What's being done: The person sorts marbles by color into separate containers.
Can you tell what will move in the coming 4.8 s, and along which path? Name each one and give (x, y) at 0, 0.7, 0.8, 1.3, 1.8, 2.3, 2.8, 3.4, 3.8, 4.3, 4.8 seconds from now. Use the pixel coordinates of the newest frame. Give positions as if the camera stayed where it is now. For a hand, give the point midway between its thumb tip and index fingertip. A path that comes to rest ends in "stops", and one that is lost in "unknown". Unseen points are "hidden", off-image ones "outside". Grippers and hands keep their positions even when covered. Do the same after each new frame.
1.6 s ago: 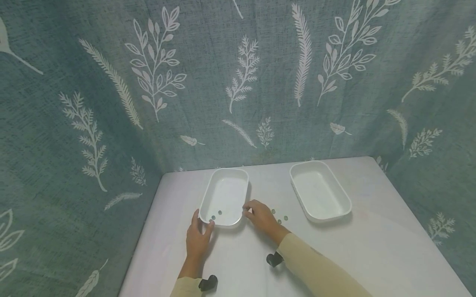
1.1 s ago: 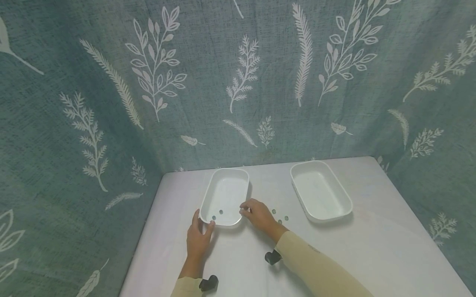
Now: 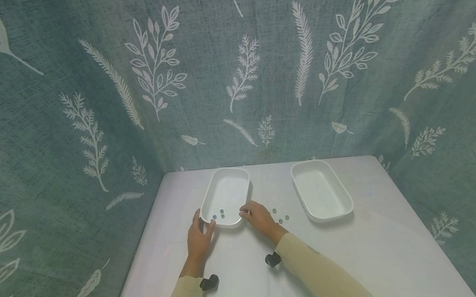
blue glass marble: hidden hidden hidden hidden (278, 225) (278, 225) (277, 223) (277, 222) (277, 219) (276, 216) (273, 216)
right hand: (234, 210) (235, 210) (237, 209) (254, 206) (267, 205) (269, 215) (267, 221) (269, 221) (268, 218) (268, 215) (265, 214)

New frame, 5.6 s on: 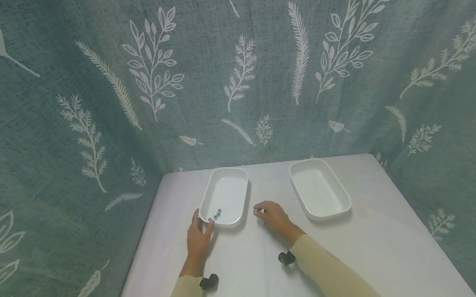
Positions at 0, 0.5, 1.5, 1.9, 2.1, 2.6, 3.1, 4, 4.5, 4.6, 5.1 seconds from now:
blue glass marble: (255, 210) (246, 209) (239, 209) (217, 195) (217, 195) (217, 195) hidden hidden hidden hidden hidden
right hand: (247, 210) (239, 209) (233, 209) (233, 212) (233, 212) (234, 211) (248, 208) (263, 209) (261, 213) stops

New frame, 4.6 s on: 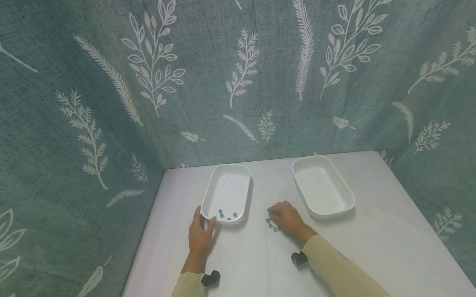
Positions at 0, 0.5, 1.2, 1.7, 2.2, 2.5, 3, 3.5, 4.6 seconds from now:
blue glass marble: (270, 214) (269, 214) (268, 212) (262, 209) (254, 208) (249, 207) (239, 207) (236, 207) (227, 186)
right hand: (262, 211) (262, 213) (261, 210) (255, 208) (247, 207) (242, 205) (235, 205) stops

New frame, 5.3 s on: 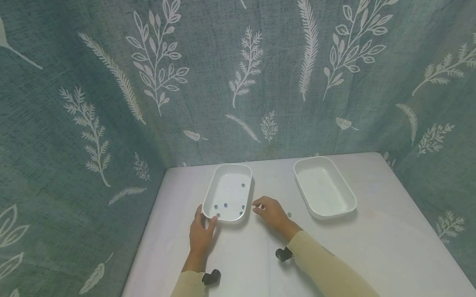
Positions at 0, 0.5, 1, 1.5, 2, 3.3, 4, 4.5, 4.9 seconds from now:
blue glass marble: hidden (269, 220) (269, 220) (269, 219) (267, 218) (265, 216) (259, 210) (253, 205) (247, 201)
right hand: (247, 205) (261, 203) (264, 209) (262, 215) (260, 215) (258, 214) (252, 208) (245, 204) (241, 200)

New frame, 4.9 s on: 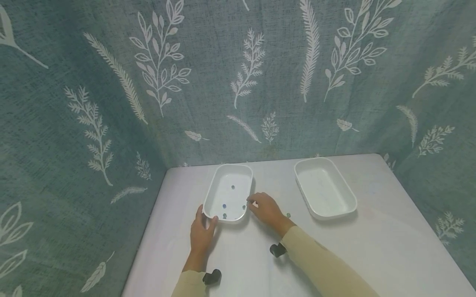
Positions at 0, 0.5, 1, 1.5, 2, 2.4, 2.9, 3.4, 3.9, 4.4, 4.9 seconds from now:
blue glass marble: (248, 201) (245, 200) (239, 198) hidden hidden hidden hidden hidden hidden hidden hidden
left hand: (204, 210) (204, 209) (203, 210) (204, 209) (204, 210) (203, 210) (200, 211) (209, 212) (244, 223) (262, 228) (264, 225)
right hand: (242, 201) (238, 199) (238, 199) (238, 200) (239, 201) (255, 194) (287, 191) (334, 194) (352, 205) (346, 204) (345, 205)

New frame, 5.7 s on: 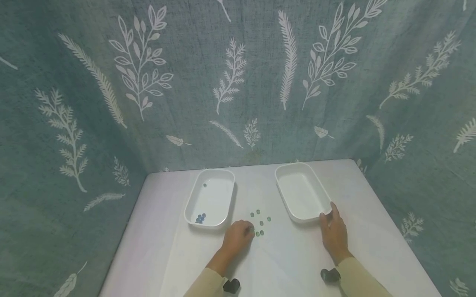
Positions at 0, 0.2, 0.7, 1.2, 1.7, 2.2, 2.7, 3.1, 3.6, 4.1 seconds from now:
green glass marble: (251, 229) (251, 229) (257, 220) (267, 215) (280, 208) (286, 200) (287, 194) (285, 196) (285, 196) (297, 199)
left hand: (247, 228) (246, 227) (253, 219) (262, 212) (276, 207) (281, 200) (282, 194) stops

